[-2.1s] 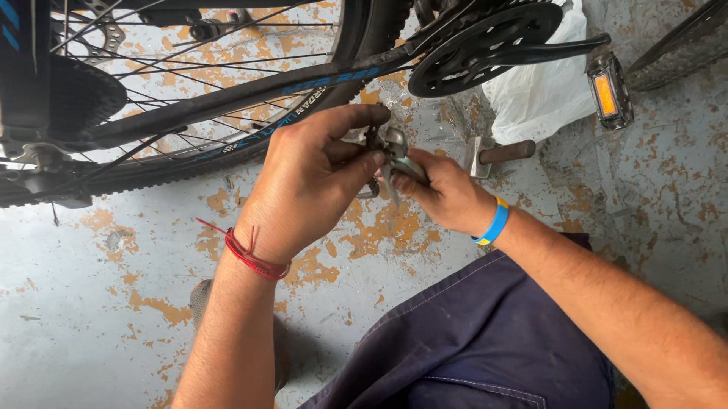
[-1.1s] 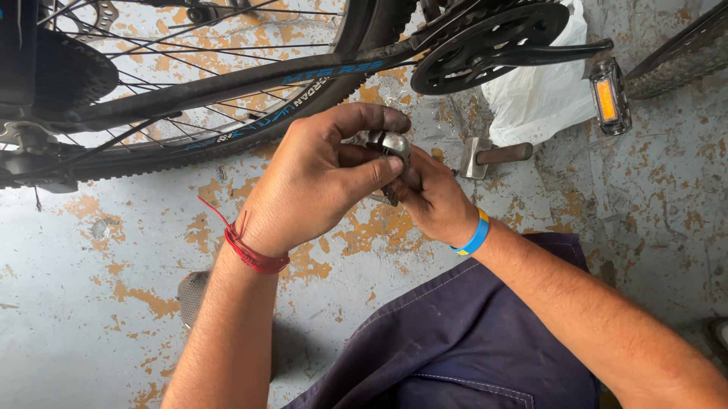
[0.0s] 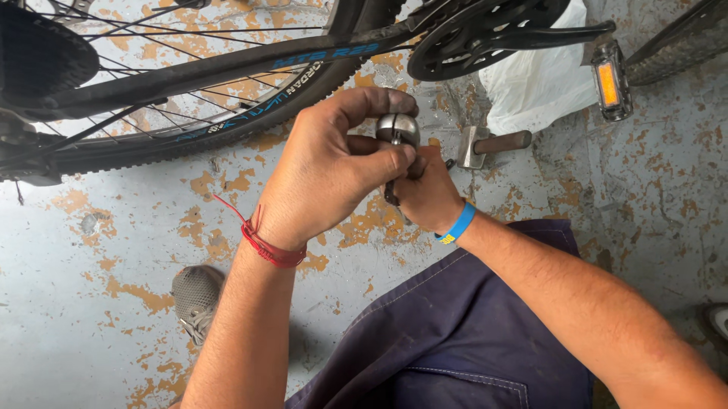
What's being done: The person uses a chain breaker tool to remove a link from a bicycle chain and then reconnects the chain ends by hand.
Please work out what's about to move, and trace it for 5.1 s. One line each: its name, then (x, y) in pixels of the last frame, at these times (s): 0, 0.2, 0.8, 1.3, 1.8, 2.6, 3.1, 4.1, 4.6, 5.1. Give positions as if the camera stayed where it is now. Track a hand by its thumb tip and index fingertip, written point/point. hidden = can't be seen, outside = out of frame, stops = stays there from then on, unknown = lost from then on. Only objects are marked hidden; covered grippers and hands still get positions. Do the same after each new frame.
silver locking pliers: (400, 142) (393, 148) (405, 154) (401, 160) (401, 159) (390, 152) stops
chain breaker with blue T-handle: hidden hidden (449, 166) (449, 166) (449, 166) (429, 162) (408, 156) (437, 129) (465, 135) (481, 140)
dark bicycle chain: (390, 191) (393, 194) (380, 145) (363, 151) (388, 154) (358, 141) (346, 149) (347, 148) (352, 150) (353, 152)
left hand: (403, 155)/(414, 112) (405, 155)/(414, 111) (391, 166)/(398, 115) (377, 177)/(380, 137) (388, 171)/(395, 151) (388, 185)/(394, 165) (356, 204)/(367, 188) (347, 209)/(357, 193) (362, 216)/(371, 197) (356, 213)/(367, 196)
right hand: (396, 177)/(405, 192) (386, 177)/(390, 193) (374, 175)/(403, 190) (370, 168)/(375, 182) (361, 171)/(365, 165) (418, 198)/(427, 179) (376, 203)/(371, 183) (343, 213)/(345, 190) stops

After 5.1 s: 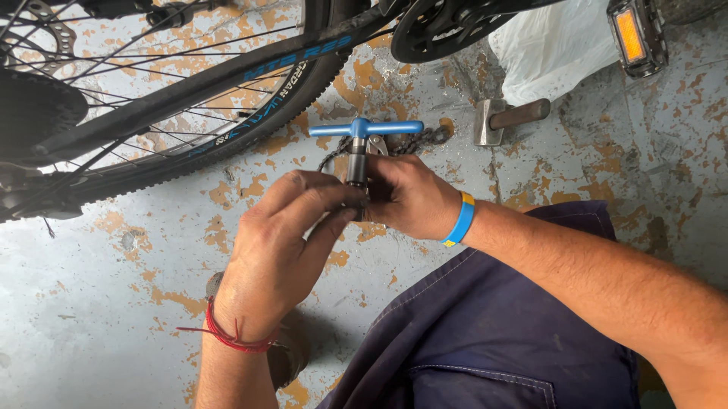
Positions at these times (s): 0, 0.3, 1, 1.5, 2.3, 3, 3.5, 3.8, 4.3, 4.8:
chain breaker with blue T-handle: (357, 166) (352, 180) (355, 196) (348, 207) (357, 213) (352, 210) (356, 204) (343, 189) (111, 275) (145, 260)
dark bicycle chain: (339, 150) (335, 154) (343, 141) (340, 142) (345, 141) (343, 142) (340, 149) (327, 156) (278, 160) (273, 164)
left hand: (350, 213)/(359, 194) (356, 223)/(370, 206) (357, 245)/(340, 227) (360, 244)/(349, 232) (361, 248)/(350, 244) (363, 245)/(360, 239) (365, 223)/(356, 209) (373, 235)/(318, 174) (296, 226)/(278, 181) (314, 230)/(307, 185)
right hand: (346, 213)/(347, 188) (353, 212)/(356, 201) (359, 224)/(350, 201) (359, 222)/(357, 199) (363, 216)/(351, 204) (356, 222)/(361, 218) (360, 208)/(357, 189) (358, 184)/(362, 173) (316, 205)/(319, 202) (329, 203)/(338, 191)

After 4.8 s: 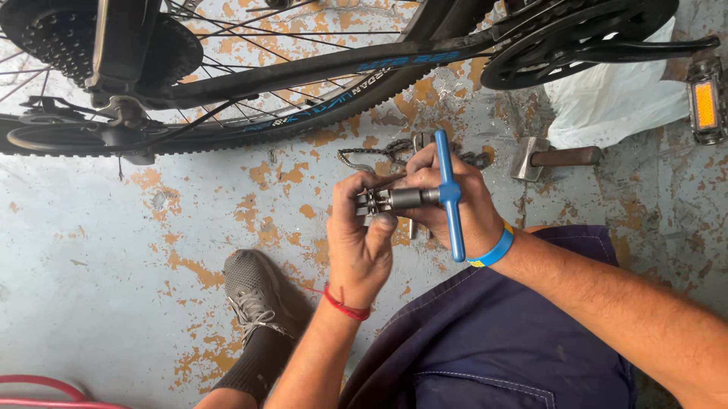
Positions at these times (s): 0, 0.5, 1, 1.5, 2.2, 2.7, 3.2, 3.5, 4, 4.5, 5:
chain breaker with blue T-handle: (406, 199) (408, 222) (409, 217) (412, 199) (418, 188) (414, 184) (416, 187) (414, 199) (408, 199) (418, 200) (417, 200)
left hand: (386, 221)/(376, 179) (377, 225)/(381, 206) (384, 233)/(378, 207) (387, 214)/(383, 189) (393, 195)/(390, 167) (404, 199)/(382, 174) (395, 201)/(388, 176) (370, 188)/(384, 181) (356, 209)/(384, 175) (427, 214)/(396, 182) (437, 199)/(401, 185)
right hand: (390, 201)/(401, 191) (450, 233)/(455, 170) (469, 198)/(460, 150) (441, 228)/(439, 186) (449, 204)/(441, 172) (460, 185)/(438, 194) (451, 208)/(441, 183) (451, 186)/(425, 178) (454, 216)/(440, 183) (442, 241)/(426, 186) (464, 199)/(444, 189)

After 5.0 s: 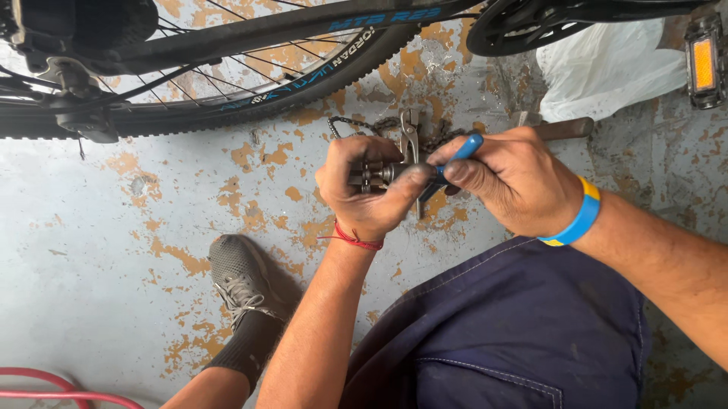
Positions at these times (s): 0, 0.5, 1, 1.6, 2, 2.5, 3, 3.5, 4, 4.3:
chain breaker with blue T-handle: (400, 173) (400, 168) (394, 168) (405, 161) (410, 163) (393, 163) (386, 177) (370, 168) stops
dark bicycle chain: (340, 119) (342, 119) (340, 120) (343, 122) (348, 132) (336, 131) (335, 122) (324, 125) stops
left hand: (421, 170)/(384, 158) (403, 155)/(373, 158) (399, 154)/(371, 156) (412, 177)/(372, 156) (406, 201)/(384, 152) (385, 190)/(367, 153) (380, 199)/(368, 170) (357, 195)/(347, 162) (357, 197)/(341, 159) (359, 193)/(337, 173)
right hand: (449, 169)/(430, 161) (421, 124)/(413, 182) (403, 221)/(416, 155) (443, 160)/(431, 101) (419, 145)/(421, 162) (411, 166)/(416, 148) (405, 188)/(413, 167) (390, 175)/(377, 150) stops

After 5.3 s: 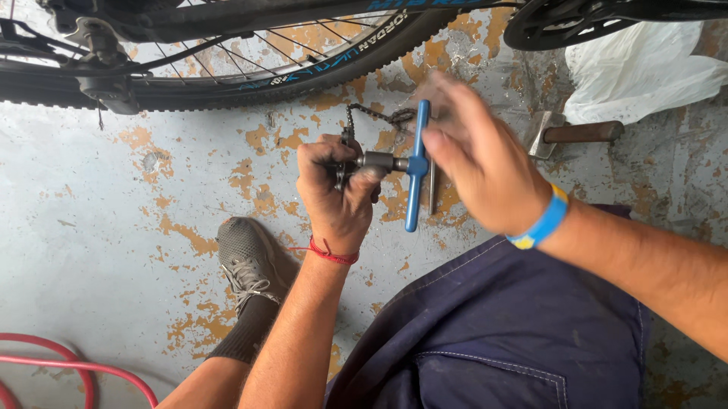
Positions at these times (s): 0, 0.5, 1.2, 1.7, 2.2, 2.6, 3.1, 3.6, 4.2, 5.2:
chain breaker with blue T-handle: (378, 161) (385, 160) (392, 171) (391, 164) (390, 158) (396, 160) (405, 176) (408, 175) (410, 171) (404, 166)
dark bicycle chain: (351, 108) (352, 107) (353, 107) (355, 104) (355, 105) (364, 107) (354, 111) (363, 107) stops
left hand: (374, 176)/(345, 159) (381, 165)/(354, 157) (391, 186)/(346, 144) (389, 182)/(361, 154) (388, 162)/(364, 149) (397, 174)/(363, 158) (402, 206)/(358, 172) (408, 194)/(385, 172) (404, 193)/(370, 172) (394, 185)/(364, 165)
right hand: (429, 134)/(430, 75) (406, 197)/(409, 156) (421, 179)/(415, 169) (404, 192)/(413, 156) (404, 183)/(416, 158) (413, 171)/(417, 181) (431, 153)/(401, 159) (424, 173)/(423, 163) (429, 173)/(425, 141) (432, 180)/(432, 160)

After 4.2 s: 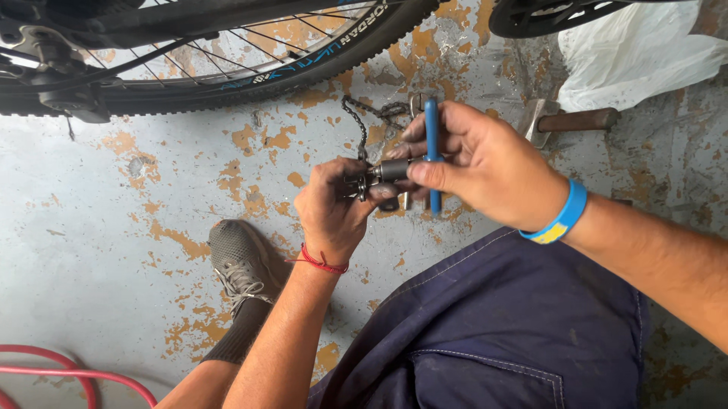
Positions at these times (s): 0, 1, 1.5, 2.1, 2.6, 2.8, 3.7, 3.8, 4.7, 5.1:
chain breaker with blue T-handle: (395, 169) (386, 166) (388, 166) (386, 160) (396, 173) (393, 171) (391, 158) (389, 153) (395, 128) (395, 113)
dark bicycle chain: (349, 106) (345, 105) (343, 107) (343, 107) (344, 108) (346, 107) (345, 106) (346, 105) (352, 103) (357, 125)
left hand: (391, 192)/(355, 171) (377, 186)/(346, 166) (380, 183)/(349, 165) (376, 167)/(347, 163) (389, 182)/(357, 169) (386, 179)/(353, 166) (383, 163)/(350, 154) (384, 157)/(349, 150) (387, 141)/(352, 126) (385, 114)/(355, 109)
right hand: (412, 173)/(407, 139) (415, 180)/(415, 159) (435, 128)/(411, 139) (453, 157)/(426, 134) (428, 162)/(417, 163) (425, 140)/(412, 167) (411, 144)/(411, 156) (410, 159)/(407, 155) (409, 109)/(413, 130) (407, 120)/(399, 118)

